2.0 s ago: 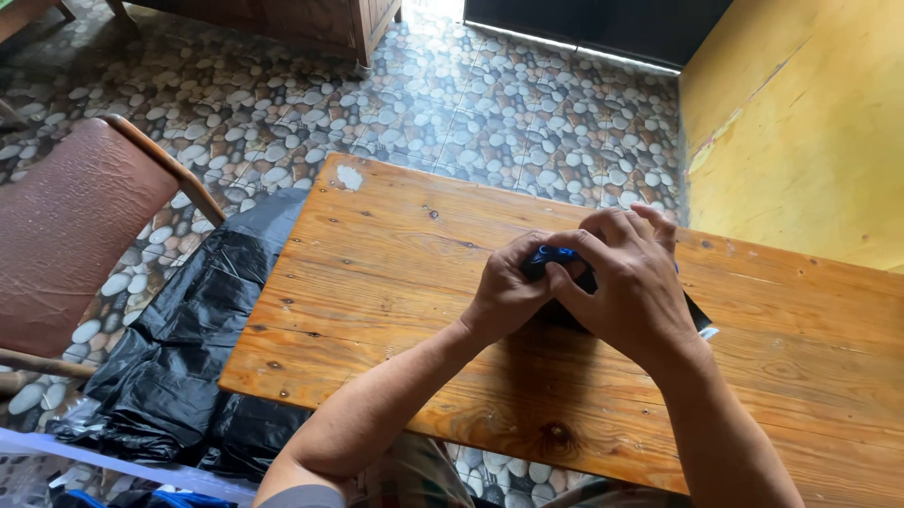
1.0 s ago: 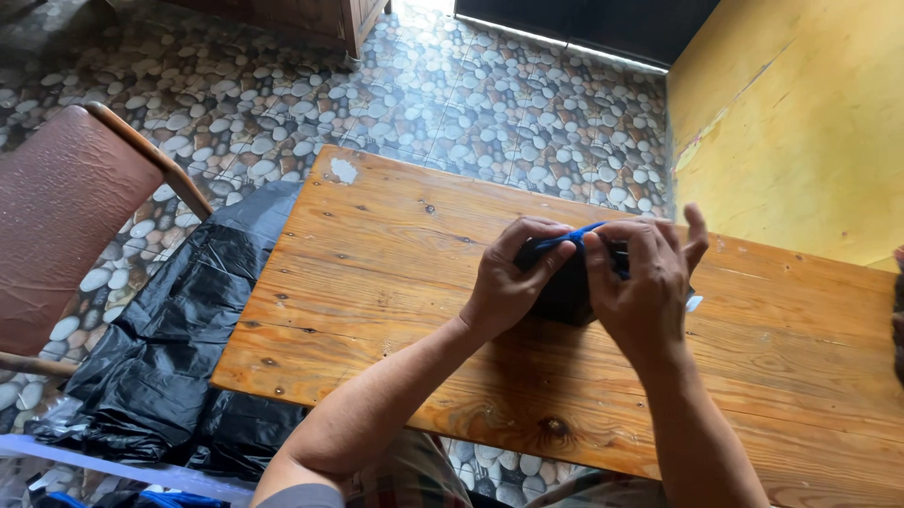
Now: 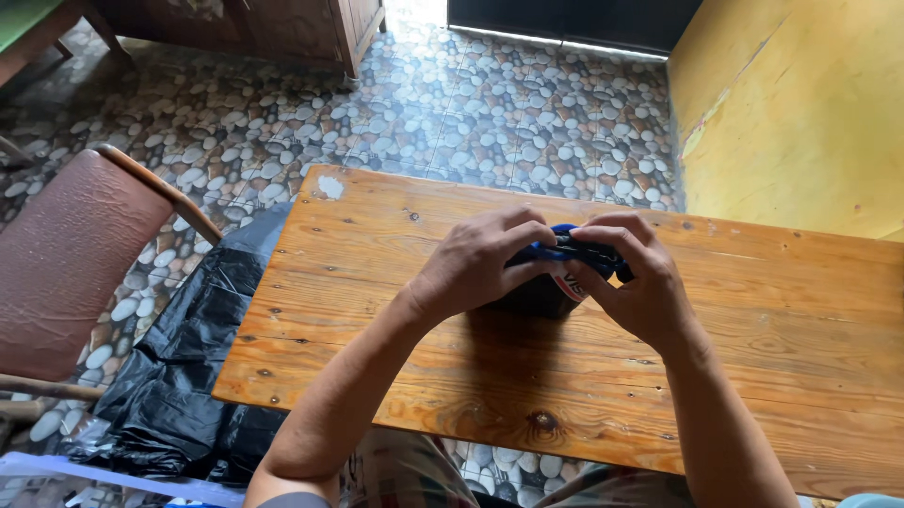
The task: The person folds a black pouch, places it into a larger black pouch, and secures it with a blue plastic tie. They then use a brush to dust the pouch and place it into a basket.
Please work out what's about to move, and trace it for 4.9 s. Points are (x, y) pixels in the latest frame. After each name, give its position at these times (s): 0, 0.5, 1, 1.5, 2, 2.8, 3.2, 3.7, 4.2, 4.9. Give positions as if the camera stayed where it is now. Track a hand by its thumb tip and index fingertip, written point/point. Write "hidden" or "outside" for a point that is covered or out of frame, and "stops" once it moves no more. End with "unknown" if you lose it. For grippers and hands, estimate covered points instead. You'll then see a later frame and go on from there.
black zippered pouch with blue trim and VISION label: (548, 282) (552, 294) (546, 299) (547, 300) (545, 301) (550, 303) (546, 302) stops
left hand: (553, 267)/(551, 243) (558, 278)/(558, 258) (553, 280)/(558, 256) (555, 281)/(545, 262) (552, 280)/(544, 264) (557, 282)/(552, 250) (553, 277)/(554, 245) (549, 273)/(552, 234) (538, 255)/(547, 241) (511, 251)/(518, 258)
right hand: (568, 265)/(575, 230) (568, 280)/(572, 256) (570, 279)/(572, 268) (568, 278)/(573, 264) (568, 272)/(574, 261) (564, 280)/(572, 269) (563, 277)/(569, 253) stops

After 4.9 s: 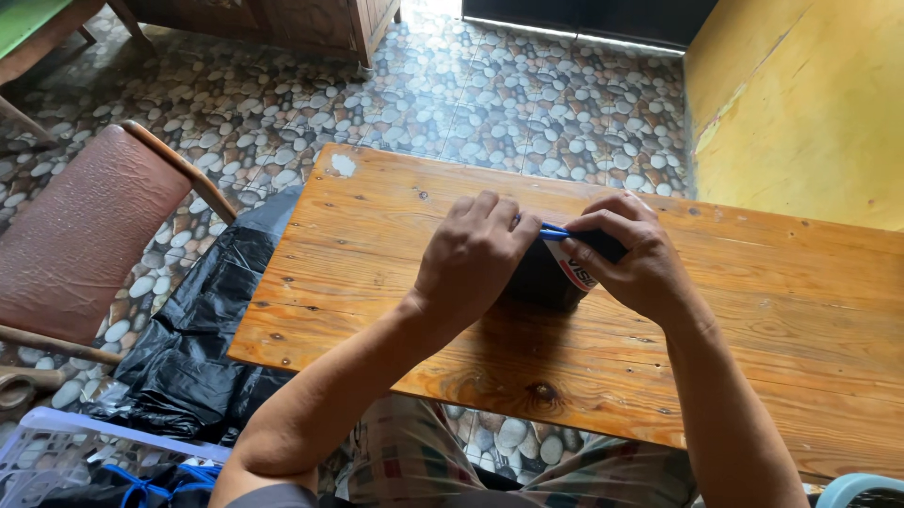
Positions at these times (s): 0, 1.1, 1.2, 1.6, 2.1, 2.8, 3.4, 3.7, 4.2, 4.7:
black zippered pouch with blue trim and VISION label: (544, 268) (543, 274) (544, 275) (560, 278) (573, 276) (578, 287) (580, 290) stops
left hand: (516, 219)/(523, 226) (557, 213)/(553, 221) (557, 210)/(559, 212) (571, 238)/(569, 219) (581, 253)/(587, 224) (582, 258)/(586, 243) (585, 268)/(580, 250) (592, 271)/(589, 248) (597, 272)/(588, 258) (597, 262)/(583, 256)
right hand: (565, 247)/(568, 230) (565, 247)/(573, 230) (564, 244)/(572, 225) (570, 246)/(596, 208) (606, 263)/(645, 226) (599, 268)/(624, 252) (597, 272)/(615, 247) (605, 277)/(616, 258) (609, 277)/(617, 267) (607, 270)/(623, 252)

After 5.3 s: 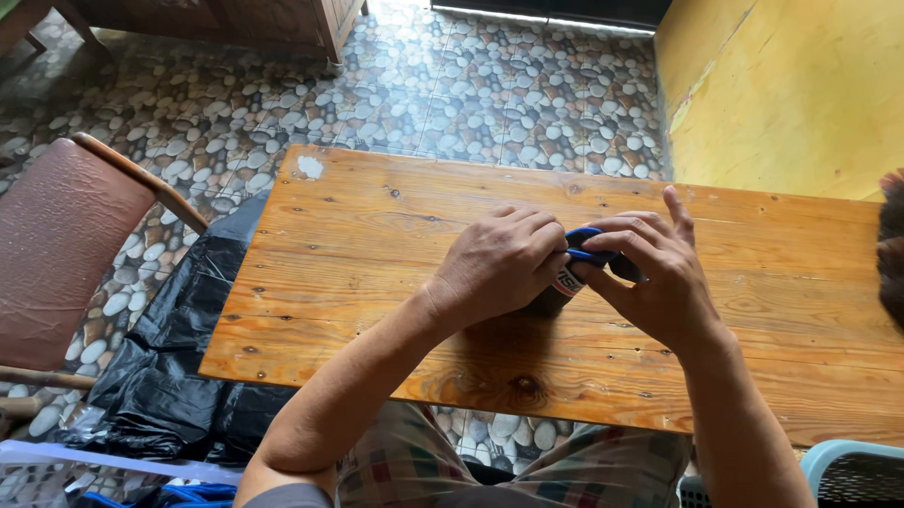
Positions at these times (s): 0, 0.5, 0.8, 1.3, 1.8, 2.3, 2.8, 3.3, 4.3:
left hand: (566, 254)/(555, 246) (570, 265)/(573, 237) (569, 262)/(570, 243) (566, 258)/(569, 241) (563, 255)/(554, 246) (562, 260)/(557, 241) (530, 240)/(530, 238) (526, 242)/(526, 239) (560, 230)/(567, 227)
right hand: (576, 267)/(587, 250) (578, 267)/(590, 257) (582, 262)/(593, 252) (578, 257)/(583, 244) (581, 251)/(590, 245) (574, 254)/(579, 241) (575, 252)/(581, 241) (575, 251)/(581, 240) (569, 251)/(585, 230)

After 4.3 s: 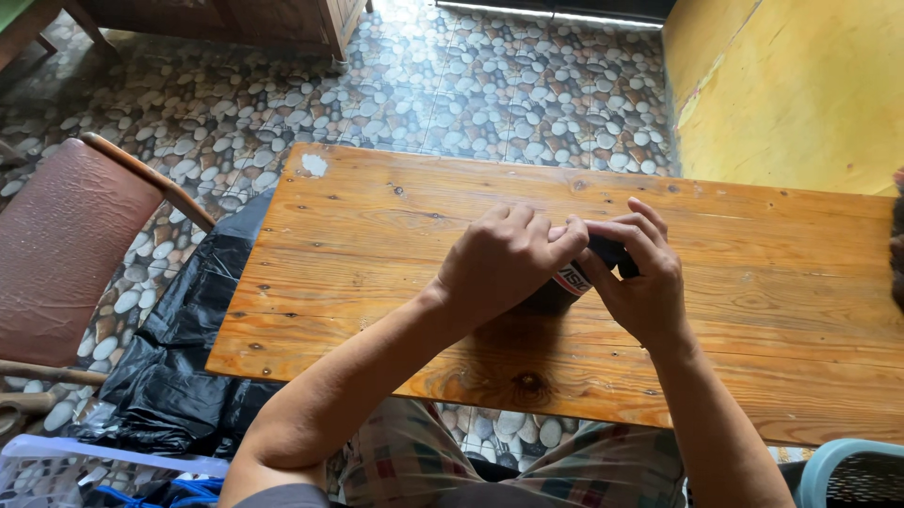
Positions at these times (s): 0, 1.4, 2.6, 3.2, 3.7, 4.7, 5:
black zippered pouch with blue trim and VISION label: (557, 286) (563, 294) (569, 226) (575, 249) (569, 249) (579, 244) (580, 247)
feather duster with orange handle: (897, 257) (897, 257) (897, 257) (897, 257) (897, 257) outside (868, 249)
left hand: (562, 228)/(569, 225) (579, 234)/(584, 236) (549, 200)/(508, 145) (561, 241)/(545, 201) (561, 255)/(538, 200) (557, 247)/(515, 208) (550, 243)/(517, 211)
right hand: (571, 249)/(588, 228) (582, 270)/(601, 258) (636, 209)/(644, 201) (597, 246)/(608, 216) (595, 247)/(609, 218) outside (840, 310)/(860, 326)

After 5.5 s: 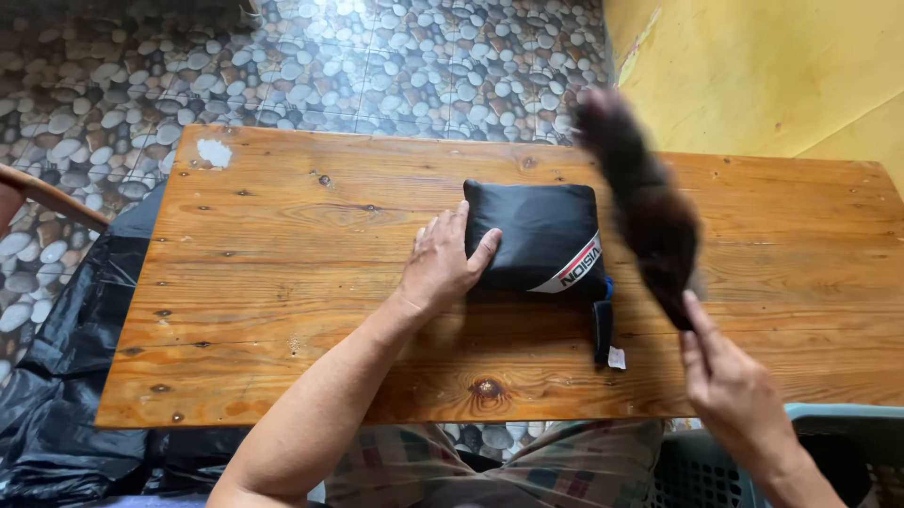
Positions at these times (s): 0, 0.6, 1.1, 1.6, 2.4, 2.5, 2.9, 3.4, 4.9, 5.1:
black zippered pouch with blue trim and VISION label: (533, 237) (540, 240) (541, 231) (533, 260) (551, 249) (543, 250) (542, 266) (531, 212) (508, 215) (521, 215)
feather duster with orange handle: (650, 219) (613, 144) (656, 119) (584, 274) (670, 274) (632, 267) (603, 295) (603, 279) (650, 261) (519, 302)
left hand: (497, 235)/(462, 202) (504, 235)/(471, 198) (524, 256)/(505, 207) (484, 261)/(520, 239) (476, 264)/(517, 240) (481, 264)/(517, 231) (496, 284)/(543, 238) (509, 249)/(504, 199) (442, 180)/(470, 181) (433, 186)/(445, 198)
right hand: (674, 350)/(677, 296) (604, 240)/(619, 248) (621, 246)/(631, 240) (676, 369)/(666, 314) (693, 393)/(698, 341) (681, 412)/(683, 355) (677, 416)/(679, 369) (671, 415)/(679, 365) (663, 383)/(658, 372) (613, 425)/(607, 377)

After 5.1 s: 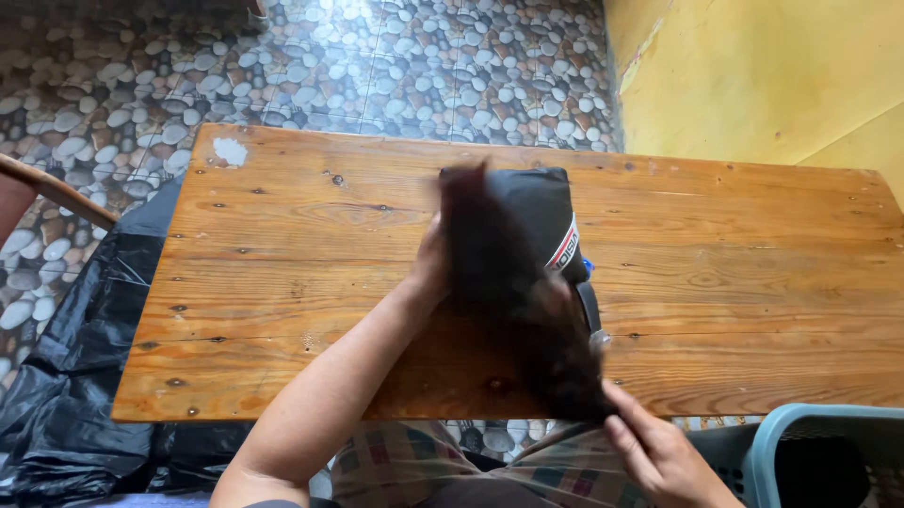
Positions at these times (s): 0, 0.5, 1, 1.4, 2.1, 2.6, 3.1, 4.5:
black zippered pouch with blue trim and VISION label: (530, 219) (517, 206) (527, 205) (532, 212) (535, 219) (532, 223) (520, 230) (571, 282)
feather duster with orange handle: (530, 303) (612, 224) (678, 217) (786, 213) stops
left hand: (445, 190)/(455, 202) (463, 191)/(479, 208) (513, 232)/(475, 203) (513, 237)/(477, 200) (493, 200)/(473, 189) (511, 204)/(484, 198) (485, 179)/(478, 193) (530, 246)/(525, 240)
right hand: (621, 425)/(615, 378) (659, 369)/(653, 329) (711, 295)/(725, 270) (813, 286)/(845, 280) (564, 205)/(568, 208) (558, 211)/(567, 216) (551, 216)/(560, 219) (626, 253)/(626, 235)

